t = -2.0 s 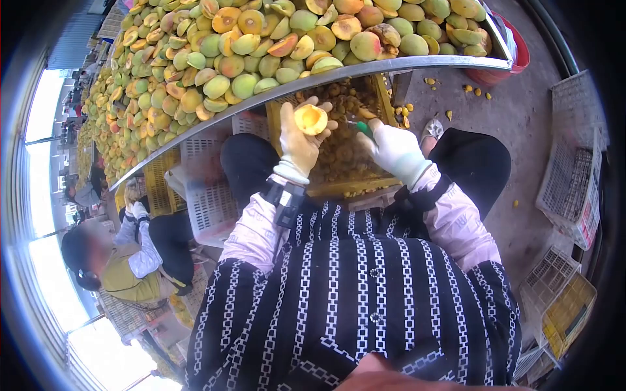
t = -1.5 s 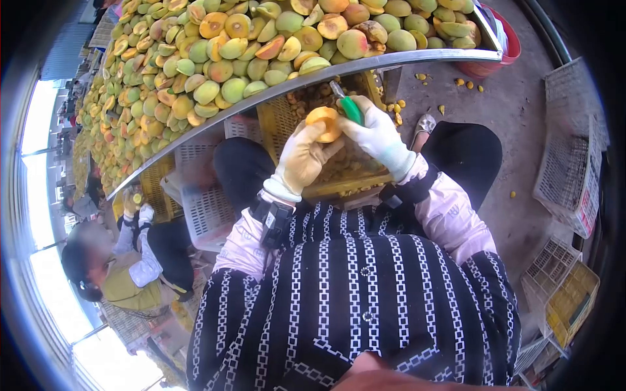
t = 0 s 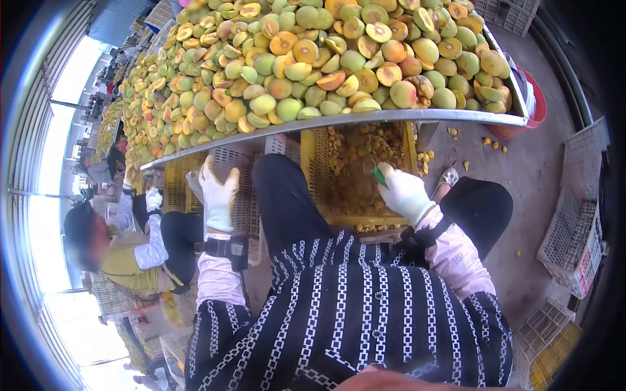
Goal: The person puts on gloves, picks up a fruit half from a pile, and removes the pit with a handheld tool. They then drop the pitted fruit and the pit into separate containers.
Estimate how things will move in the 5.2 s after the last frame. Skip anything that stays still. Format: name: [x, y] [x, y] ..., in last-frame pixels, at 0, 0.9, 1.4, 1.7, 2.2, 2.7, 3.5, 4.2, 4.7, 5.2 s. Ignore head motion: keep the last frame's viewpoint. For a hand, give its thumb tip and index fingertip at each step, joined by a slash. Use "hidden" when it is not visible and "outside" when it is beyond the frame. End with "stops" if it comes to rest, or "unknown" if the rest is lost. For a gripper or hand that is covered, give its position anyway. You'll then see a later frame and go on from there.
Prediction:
green-handled pitting tool: [379, 175] [386, 156] [393, 158] [394, 152] [377, 154] [368, 162] [368, 171] [372, 171] stops
green-skinned peach half: hidden [342, 119] [359, 135] [354, 129] [361, 143] [359, 148] [355, 156] [357, 151] [363, 152] [367, 150]
left hand: [232, 170]/[210, 157] [325, 120]/[343, 109] [338, 125]/[362, 115] [325, 116]/[358, 107] [339, 123]/[366, 119] [342, 122]/[366, 129] [341, 133]/[360, 138] [341, 123]/[370, 138] [351, 126]/[372, 134] [354, 124]/[373, 135]
right hand: [381, 185]/[382, 169] [381, 159]/[376, 139] [383, 168]/[390, 135] [388, 166]/[394, 134] [381, 168]/[377, 138] [371, 179]/[369, 146] [365, 185]/[372, 169] [363, 188]/[363, 194] [357, 181]/[366, 176] [362, 186]/[369, 192]

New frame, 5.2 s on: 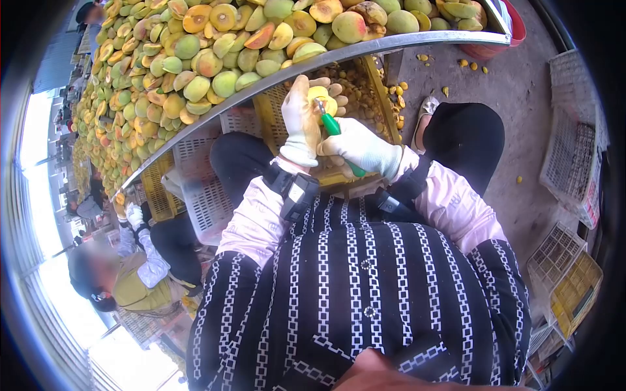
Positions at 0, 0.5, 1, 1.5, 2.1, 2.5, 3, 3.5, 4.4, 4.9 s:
green-handled pitting tool: [331, 124] [332, 128] [330, 133] [339, 119] [336, 104] [342, 123] [345, 116] [348, 117] [333, 120] [334, 103]
green-skinned peach half: [321, 102] [322, 107] [326, 111] [297, 110] [310, 126] [318, 139] [306, 122] [300, 127] hidden hidden
orange peach half: [260, 36] [260, 36] [260, 36] [260, 36] [260, 36] [260, 36] [260, 36] [260, 36] [265, 34] [239, 58]
left hand: [296, 77]/[324, 82] [306, 81]/[331, 89] [312, 85]/[335, 97] [270, 94]/[291, 89] [308, 125]/[310, 107] [321, 136]/[321, 123] [299, 119]/[305, 109] [297, 121]/[300, 115] [268, 53]/[261, 26] [229, 81]/[224, 53]
right hand: [321, 149]/[331, 154] [324, 152]/[336, 158] [321, 157]/[328, 160] [329, 131]/[338, 136] [328, 113]/[329, 109] [338, 135]/[334, 114] [337, 130]/[340, 123] [344, 125]/[350, 111] [335, 132]/[333, 113] [329, 115]/[323, 93]

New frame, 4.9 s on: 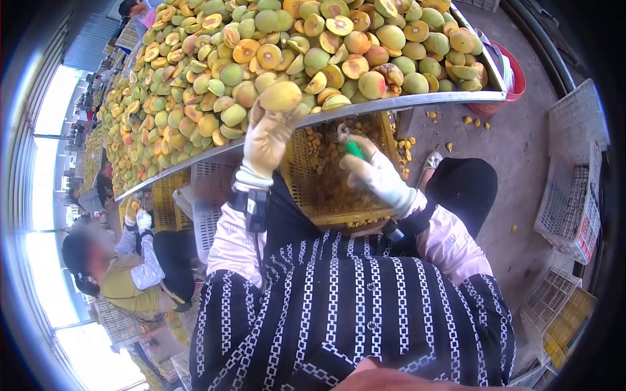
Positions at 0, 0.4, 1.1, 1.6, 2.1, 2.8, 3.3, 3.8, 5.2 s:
green-handled pitting tool: [353, 149] [355, 153] [354, 159] [347, 165] [341, 168] [343, 169] [348, 168] [371, 169] [355, 151]
orange peach half: [281, 97] [330, 152] [329, 147] [331, 155] [332, 147] [335, 148] [337, 146] [313, 146] [337, 165]
left hand: [273, 115]/[272, 90] [311, 140]/[328, 124] [302, 130]/[325, 118] [311, 135]/[330, 129] [311, 126]/[332, 123] [319, 130]/[327, 128] [314, 126]/[335, 126] [288, 130]/[310, 126] [311, 149]/[332, 146]
right hand: [349, 158]/[345, 139] [351, 164]/[342, 145] [352, 170]/[358, 142] [354, 178]/[361, 170] [339, 185]/[342, 176] [338, 188]/[343, 192] [343, 183]/[350, 190] [369, 149]/[351, 171] [343, 164]/[348, 161]

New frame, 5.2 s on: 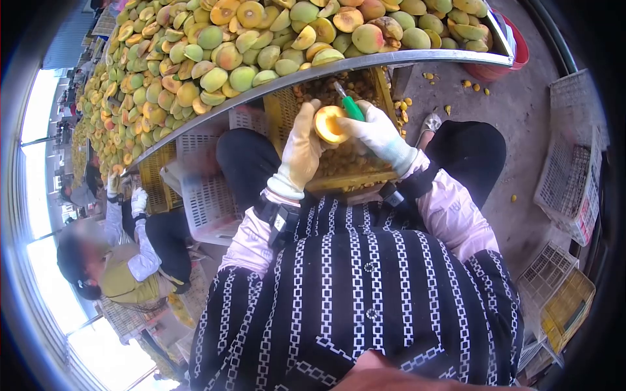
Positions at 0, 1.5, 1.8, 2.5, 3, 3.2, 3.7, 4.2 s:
green-handled pitting tool: [352, 109] [357, 115] [338, 129] [335, 123] [364, 98] [358, 104] [387, 77] [361, 111]
orange peach half: [332, 124] [261, 160] hidden hidden hidden hidden hidden hidden
large orange peach half: [224, 11] [224, 11] [224, 11] [203, 13] [308, 78] [325, 81] [339, 85] [311, 99]
left hand: [301, 107]/[325, 104] [258, 157]/[259, 137] [192, 105]/[178, 93] [202, 17]/[202, 12] [280, 73]/[303, 60] [296, 73]/[314, 57] [299, 68]/[338, 62] [277, 82]/[322, 78]
right hand: [339, 123]/[343, 120] [354, 124]/[356, 105] [340, 138]/[338, 117] [342, 134]/[332, 108] [360, 112]/[364, 80] [355, 117]/[361, 90] [377, 84]/[382, 66] [346, 125]/[347, 91]

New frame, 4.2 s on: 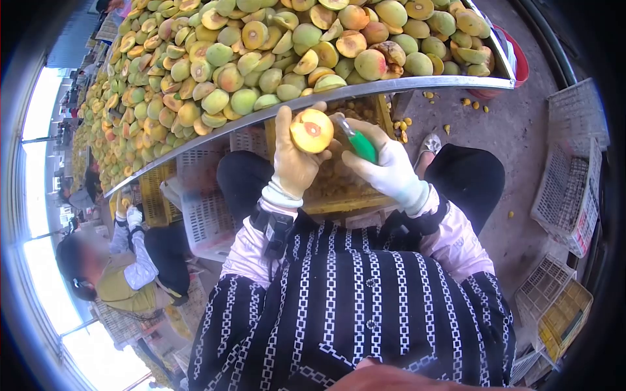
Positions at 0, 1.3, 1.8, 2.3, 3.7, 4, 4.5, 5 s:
green-handled pitting tool: [361, 145] [343, 144] [337, 158] [339, 154] [329, 163] [335, 164] [346, 159] [357, 150]
large orange peach half: [312, 131] [322, 138] [319, 146] [322, 139] [321, 146] [324, 143] [336, 133] [320, 138]
left hand: [279, 112]/[323, 109] [295, 116]/[332, 112] [293, 119]/[329, 124] [301, 111]/[328, 114] [305, 128]/[324, 128] [304, 126]/[331, 130] [314, 115]/[334, 115] [296, 125]/[318, 125]
right hand: [347, 159]/[348, 124] [348, 158]/[349, 132] [338, 174]/[345, 161] [334, 172]/[339, 158] [324, 186]/[325, 181] [330, 186]/[332, 186] [336, 170]/[340, 176] [345, 159]/[344, 164]

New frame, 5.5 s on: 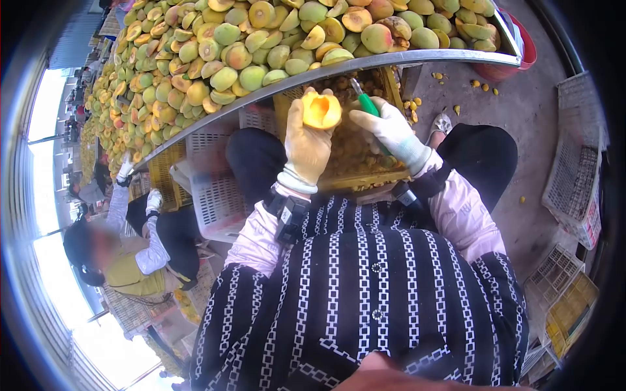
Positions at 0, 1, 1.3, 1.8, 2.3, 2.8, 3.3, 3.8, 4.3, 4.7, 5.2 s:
green-handled pitting tool: [369, 106] [362, 117] [367, 116] [328, 130] [356, 125] [347, 130] [335, 131] [351, 131] [341, 124] [339, 112] [346, 111]
large orange peach half: [321, 110] [325, 126] [302, 130] [291, 141] [209, 174] hidden hidden hidden hidden hidden hidden
small yellow peach half: hidden hidden hidden hidden hidden hidden hidden [180, 83] [178, 97] [278, 83] [325, 95]
left hand: [297, 101]/[319, 93] [326, 122]/[322, 111] [301, 126]/[308, 117] [288, 138]/[285, 122] [209, 172]/[196, 164] [226, 64]/[201, 56] [198, 80]/[197, 76] [207, 83]/[187, 73] [177, 93]/[174, 92] [252, 83]/[273, 68] [296, 84]/[325, 73]
right hand: [352, 114]/[358, 116] [362, 125]/[359, 101] [362, 123]/[364, 101] [322, 140]/[320, 113] [355, 133]/[357, 115] [348, 139]/[347, 120] [339, 141]/[331, 118] [356, 141]/[348, 118] [346, 136]/[339, 110] [342, 125]/[334, 90] [355, 127]/[345, 91]

